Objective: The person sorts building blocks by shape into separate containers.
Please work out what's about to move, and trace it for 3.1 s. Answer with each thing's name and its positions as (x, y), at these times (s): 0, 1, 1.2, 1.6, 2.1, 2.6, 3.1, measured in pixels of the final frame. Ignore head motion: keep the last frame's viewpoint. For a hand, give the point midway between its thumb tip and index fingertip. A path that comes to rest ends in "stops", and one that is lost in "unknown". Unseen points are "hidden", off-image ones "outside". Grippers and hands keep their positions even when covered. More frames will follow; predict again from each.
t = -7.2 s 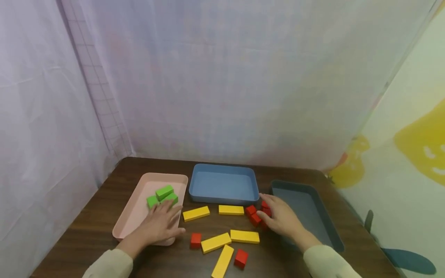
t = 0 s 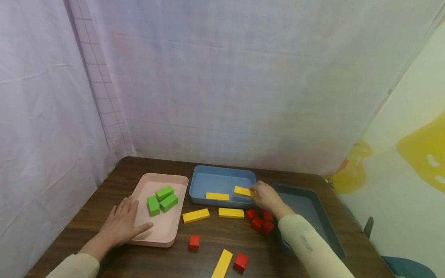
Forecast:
right hand: (256, 193) (247, 194) (240, 200) (228, 242) (226, 259) (224, 257) unknown

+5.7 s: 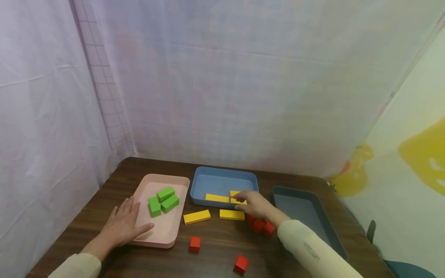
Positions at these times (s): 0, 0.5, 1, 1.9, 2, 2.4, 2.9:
long flat yellow block: (232, 215) (230, 215) (230, 216) (222, 213) (222, 205) (228, 190) hidden
right hand: (240, 201) (243, 216) (243, 217) (234, 210) (234, 205) (239, 192) unknown

